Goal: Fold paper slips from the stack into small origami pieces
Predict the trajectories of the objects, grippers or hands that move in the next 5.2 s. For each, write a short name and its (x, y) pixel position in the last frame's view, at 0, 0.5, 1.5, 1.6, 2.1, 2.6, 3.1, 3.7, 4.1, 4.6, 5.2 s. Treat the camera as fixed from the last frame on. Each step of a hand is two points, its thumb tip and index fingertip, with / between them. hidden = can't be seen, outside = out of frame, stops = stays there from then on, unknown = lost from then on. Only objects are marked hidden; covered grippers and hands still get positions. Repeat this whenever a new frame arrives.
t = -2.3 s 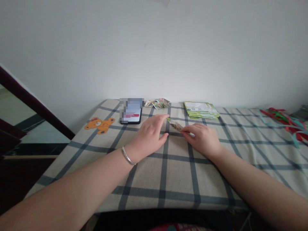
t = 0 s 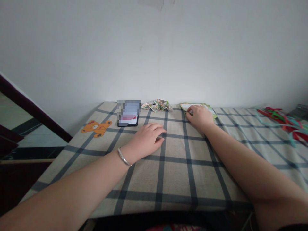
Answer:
green-edged printed paper slip: (195, 108) (187, 116) (173, 130) (173, 130) (172, 135) (171, 147) (171, 145) (171, 143) stops
left hand: (162, 138)/(167, 133) (162, 138)/(165, 125) (165, 144)/(165, 140) (165, 142)/(165, 140) (168, 145)/(168, 146) (161, 138)/(164, 134) (163, 134)/(163, 134) (164, 142)/(163, 134) (163, 142)/(162, 133) (161, 139)/(159, 134) (162, 139)/(159, 134)
right hand: (188, 112)/(189, 113) (189, 122)/(189, 125) (186, 139)/(181, 140) (185, 140)/(182, 141) (180, 148)/(179, 151) (179, 161)/(177, 163) (175, 144)/(172, 144) (176, 137)/(172, 138) (177, 148)/(174, 145) (175, 146)/(173, 137) (173, 139)/(171, 131)

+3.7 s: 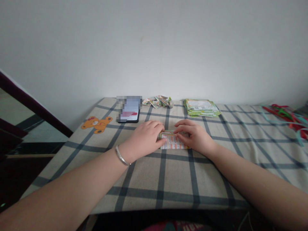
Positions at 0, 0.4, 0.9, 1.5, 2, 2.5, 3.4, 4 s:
left hand: (166, 139)/(164, 131) (165, 138)/(163, 130) (162, 136)/(160, 131) (164, 136)/(160, 131) (163, 137)/(161, 132) (163, 133)/(164, 130) (166, 133)/(169, 130) (166, 129)/(168, 126)
right hand: (178, 135)/(174, 135) (179, 145)/(176, 142) (177, 143)/(174, 134) (175, 136)/(172, 128) (175, 136)/(175, 130) (179, 133)/(175, 128) (183, 126)/(181, 127) (183, 125)/(180, 123)

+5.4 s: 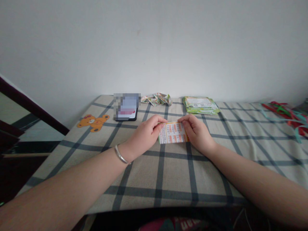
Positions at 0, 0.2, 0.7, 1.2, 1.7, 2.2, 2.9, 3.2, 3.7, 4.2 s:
left hand: (162, 125)/(166, 123) (163, 127)/(168, 123) (162, 124)/(163, 123) (161, 122)/(166, 119) (162, 127)/(163, 126) (161, 128)/(161, 128) (161, 130)/(164, 130) (163, 134)/(163, 132) (161, 136)/(164, 133) (161, 143)/(165, 132)
right hand: (184, 122)/(179, 123) (184, 122)/(178, 121) (179, 123)/(175, 120) (179, 124)/(175, 120) (178, 126)/(174, 123) (176, 127)/(173, 125) (177, 127)/(173, 124) (175, 128)/(172, 127) (172, 145)/(167, 142) (171, 146)/(166, 144)

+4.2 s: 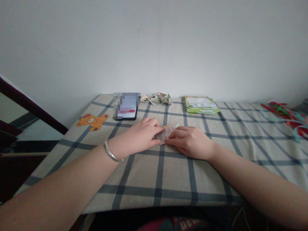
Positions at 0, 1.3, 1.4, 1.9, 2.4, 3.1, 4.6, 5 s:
left hand: (160, 143)/(165, 131) (161, 143)/(165, 130) (161, 143)/(165, 132) (161, 143)/(166, 134) (162, 142)/(173, 144) (165, 138)/(170, 137) (148, 137)/(157, 140) (158, 137)/(160, 136)
right hand: (171, 145)/(166, 143) (177, 146)/(175, 146) (179, 145)/(177, 146) (189, 143)/(183, 146) (183, 142)/(181, 141) (180, 136)/(173, 138) (194, 135)/(183, 140) unknown

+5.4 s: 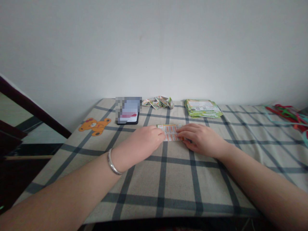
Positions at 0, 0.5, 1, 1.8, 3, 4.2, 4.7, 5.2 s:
green-edged printed paper slip: (171, 133) (172, 133) (176, 138) (175, 139) (174, 142) (176, 140) (175, 142) (177, 144)
left hand: (160, 141)/(162, 142) (158, 137)/(161, 137) (162, 140)/(166, 140) (163, 146)/(167, 146) (167, 143)/(168, 142) (169, 139)/(175, 133) (170, 140)/(174, 136) (169, 141)/(175, 136)
right hand: (184, 141)/(178, 138) (185, 139)/(179, 137) (189, 146)/(182, 147) (183, 142)/(178, 141) (177, 142)/(170, 134) (178, 141)/(176, 135) (179, 139)/(175, 135) (177, 140)/(179, 140)

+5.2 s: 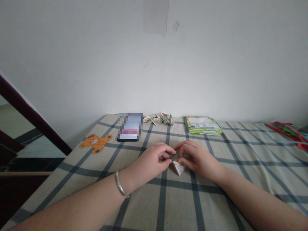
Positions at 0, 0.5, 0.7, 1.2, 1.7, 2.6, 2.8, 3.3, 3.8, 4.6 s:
green-edged printed paper slip: (178, 164) (177, 160) (175, 159) (174, 155) (172, 155) (174, 154) (175, 154) (175, 157) (175, 159) (173, 153)
left hand: (170, 161)/(176, 155) (169, 158)/(173, 152) (170, 158)/(171, 149) (166, 158)/(171, 148) (165, 156)/(165, 155) (167, 150)/(169, 154) (168, 150)/(172, 154) (174, 158)/(174, 157) (172, 157)/(173, 159) (168, 150)/(169, 152)
right hand: (178, 160)/(180, 160) (179, 156)/(181, 157) (177, 159)/(180, 159) (175, 169)/(176, 166) (175, 170)/(170, 169) (179, 158)/(176, 157) (181, 153)/(177, 153) (179, 154)/(178, 154) (178, 154)/(177, 156) (179, 153)/(180, 146)

